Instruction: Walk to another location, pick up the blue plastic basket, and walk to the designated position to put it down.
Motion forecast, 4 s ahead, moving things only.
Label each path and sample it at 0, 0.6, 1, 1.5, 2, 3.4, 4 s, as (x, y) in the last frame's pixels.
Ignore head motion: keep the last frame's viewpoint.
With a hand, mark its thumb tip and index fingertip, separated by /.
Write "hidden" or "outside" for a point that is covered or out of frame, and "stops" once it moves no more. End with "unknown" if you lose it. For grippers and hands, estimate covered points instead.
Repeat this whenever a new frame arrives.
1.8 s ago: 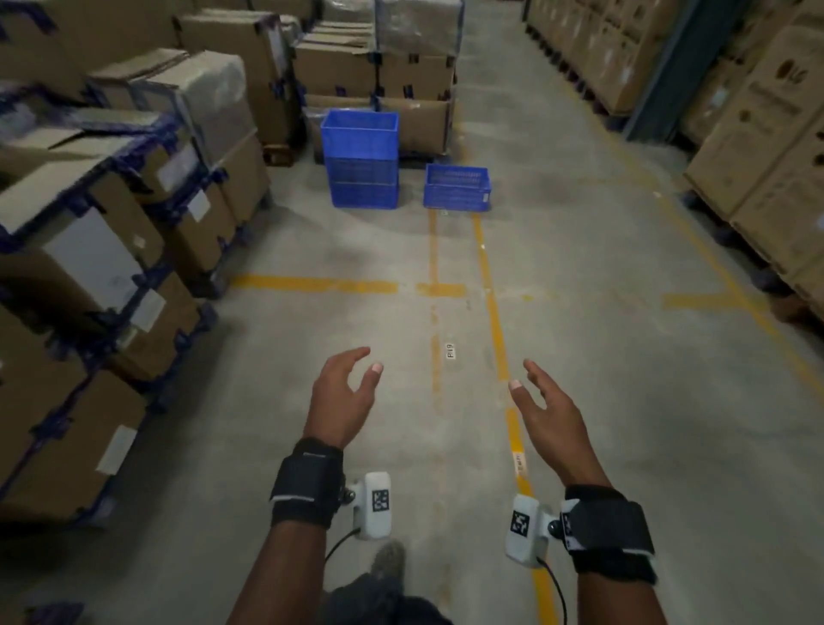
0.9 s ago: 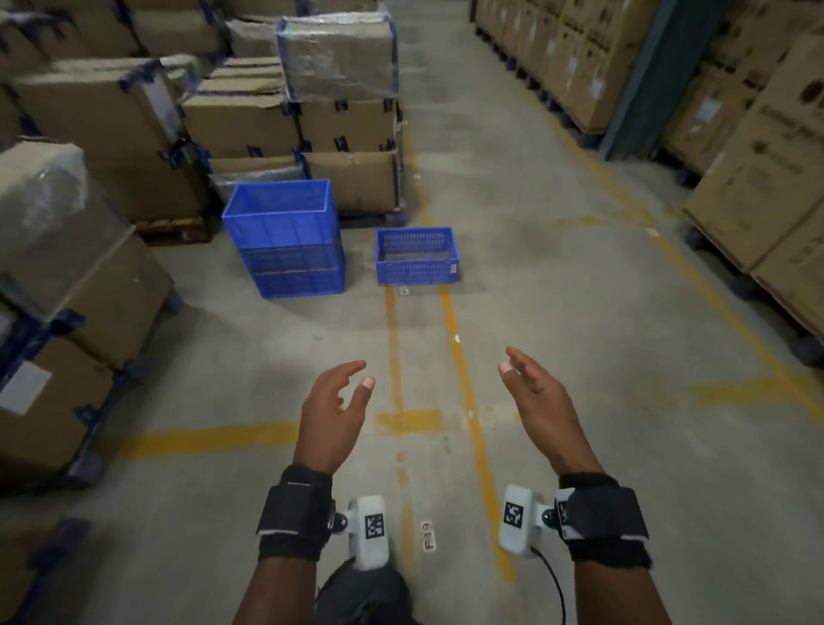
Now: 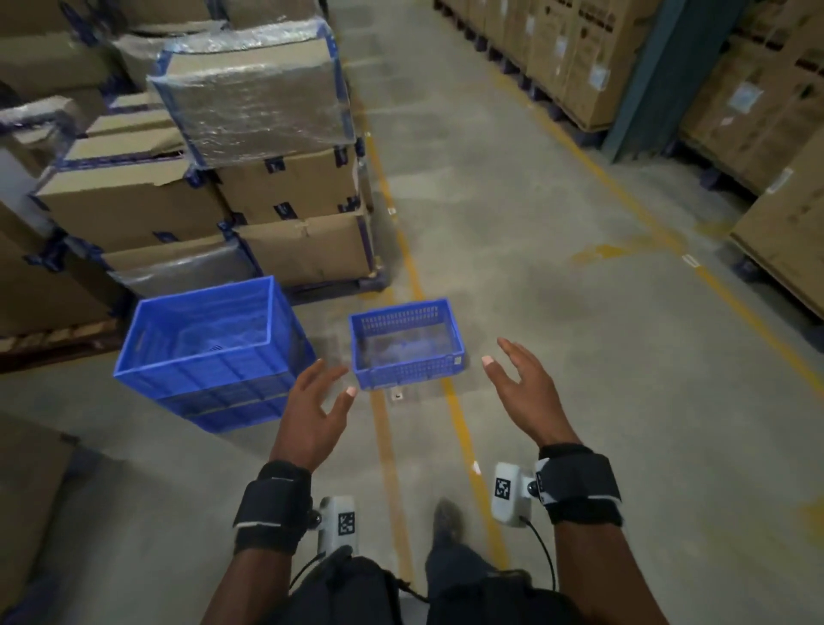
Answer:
blue plastic basket with stained solid bottom: (407, 344) (407, 344) (407, 344) (407, 344) (408, 342) (417, 194) (457, 173)
left hand: (353, 391)/(348, 370) (354, 250)/(353, 263) (355, 293)/(352, 297) (361, 322)/(355, 328) (357, 328)/(360, 342) (324, 159)/(332, 184) (385, 95)/(379, 127)
right hand: (487, 360)/(498, 341) (440, 256)/(445, 256) (438, 284)/(444, 290) (442, 320)/(451, 323) (444, 311)/(452, 330) (491, 132)/(495, 163) (567, 127)/(552, 168)

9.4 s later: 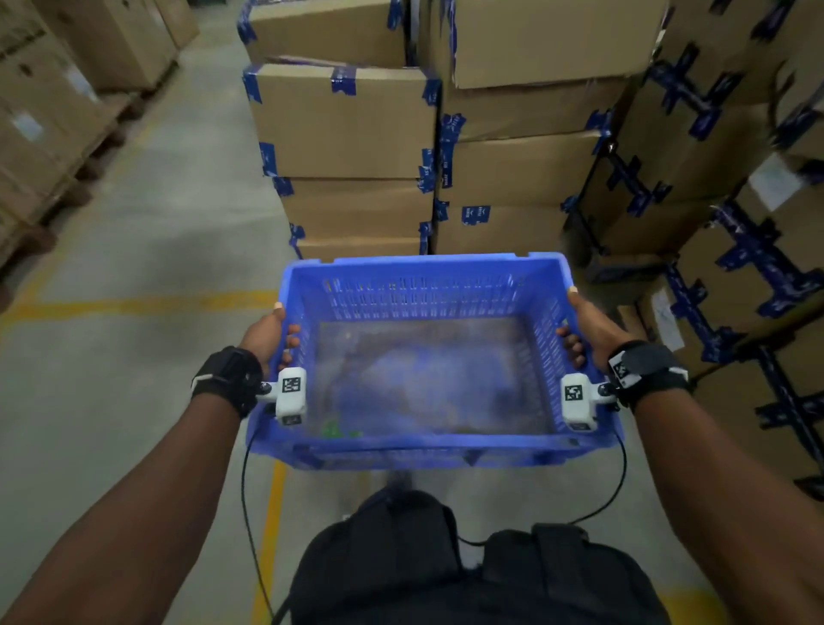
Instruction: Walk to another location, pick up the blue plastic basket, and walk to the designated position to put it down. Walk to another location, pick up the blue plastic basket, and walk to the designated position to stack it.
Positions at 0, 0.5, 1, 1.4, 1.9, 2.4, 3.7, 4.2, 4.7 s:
blue plastic basket with stained solid bottom: (429, 361) (413, 260) (416, 255) (425, 257) stops
left hand: (279, 303)/(296, 332) (305, 235)/(319, 259) (309, 237)/(324, 260) (315, 241)/(331, 263) (321, 244)/(335, 267) (321, 243)/(334, 268) (319, 246)/(330, 269) (320, 244)/(326, 271) (342, 206)/(326, 197)
right hand: (570, 285)/(564, 334) (527, 222)/(519, 258) (519, 221)/(511, 256) (524, 221)/(517, 257) (531, 221)/(523, 258) (529, 222)/(521, 261) (530, 221)/(521, 259) (529, 224)/(525, 259) (506, 183)/(530, 177)

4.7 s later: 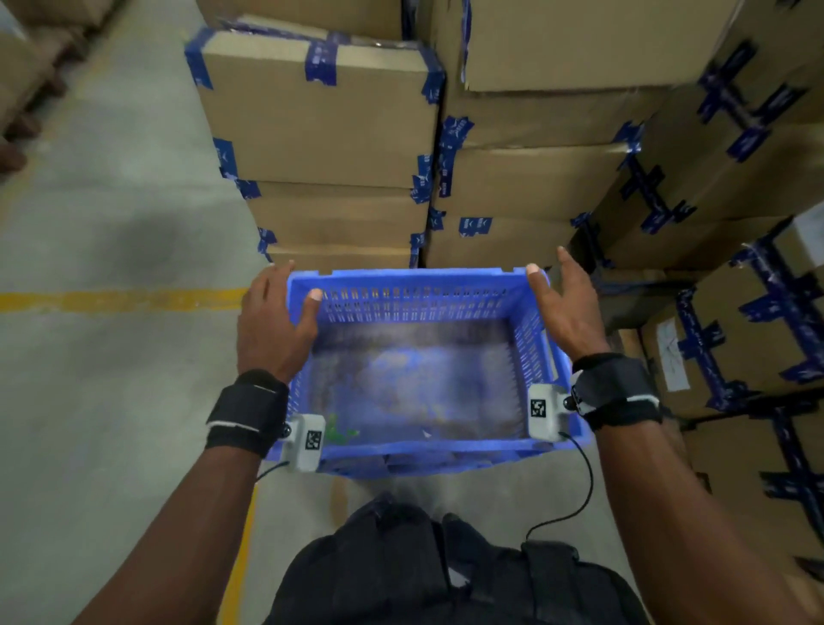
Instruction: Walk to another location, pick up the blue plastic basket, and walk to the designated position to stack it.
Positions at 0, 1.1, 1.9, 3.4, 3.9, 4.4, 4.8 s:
left hand: (311, 292)/(291, 270) outside unknown
right hand: (534, 269)/(563, 253) outside unknown

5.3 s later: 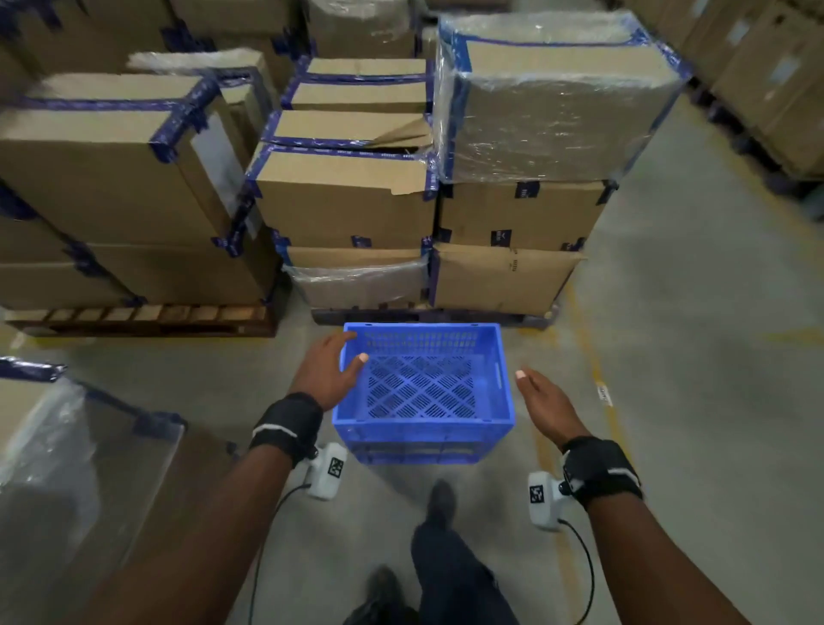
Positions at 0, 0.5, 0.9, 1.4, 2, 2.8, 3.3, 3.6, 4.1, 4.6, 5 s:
blue plastic basket with lattice bottom: (424, 380) (424, 380) (422, 382) (424, 385) (423, 375) (445, 285) (509, 293) (603, 385) outside outside outside
left hand: (363, 359)/(353, 340) (347, 326)/(337, 327) (350, 338)/(337, 351) (341, 338)/(354, 366) (343, 327)/(344, 356) (327, 213)/(331, 248) (422, 172)/(417, 208) (549, 213)/(523, 250) outside/(781, 461) outside unknown
right hand: (519, 379)/(518, 374) (490, 336)/(494, 343) (490, 351)/(508, 358) (497, 339)/(488, 370) (503, 332)/(494, 362) (571, 230)/(568, 274) (691, 285)/(655, 335) outside/(795, 532) outside unknown

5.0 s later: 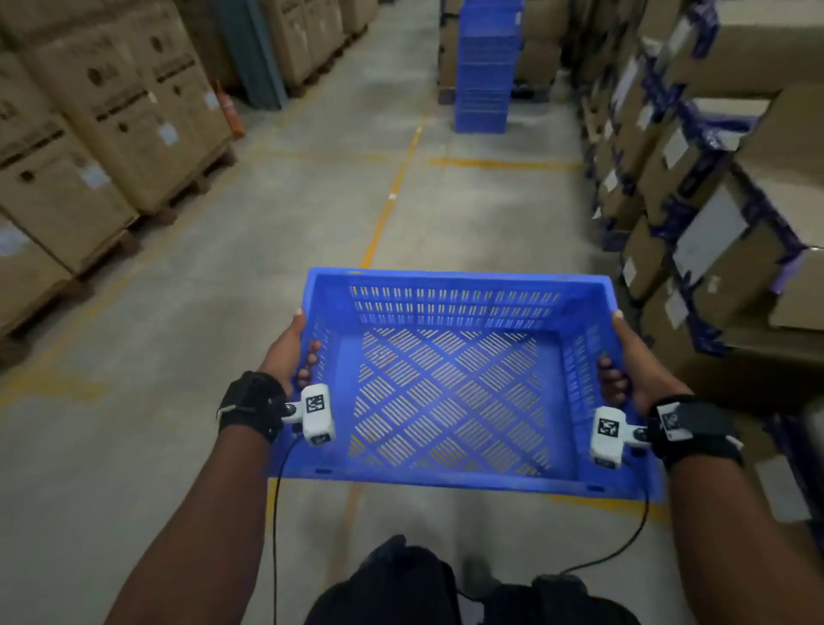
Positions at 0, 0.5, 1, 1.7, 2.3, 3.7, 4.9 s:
blue plastic basket with lattice bottom: (461, 381) (501, 317) (485, 205) (496, 101) (488, 57) outside outside
left hand: (300, 308)/(313, 348) (364, 258)/(373, 288) (388, 169)/(395, 192) (430, 74)/(434, 91) (437, 39)/(440, 51) outside outside
right hand: (613, 308)/(609, 362) (632, 255)/(630, 304) (578, 162)/(578, 197) (564, 68)/(560, 92) (538, 32)/(534, 48) outside outside

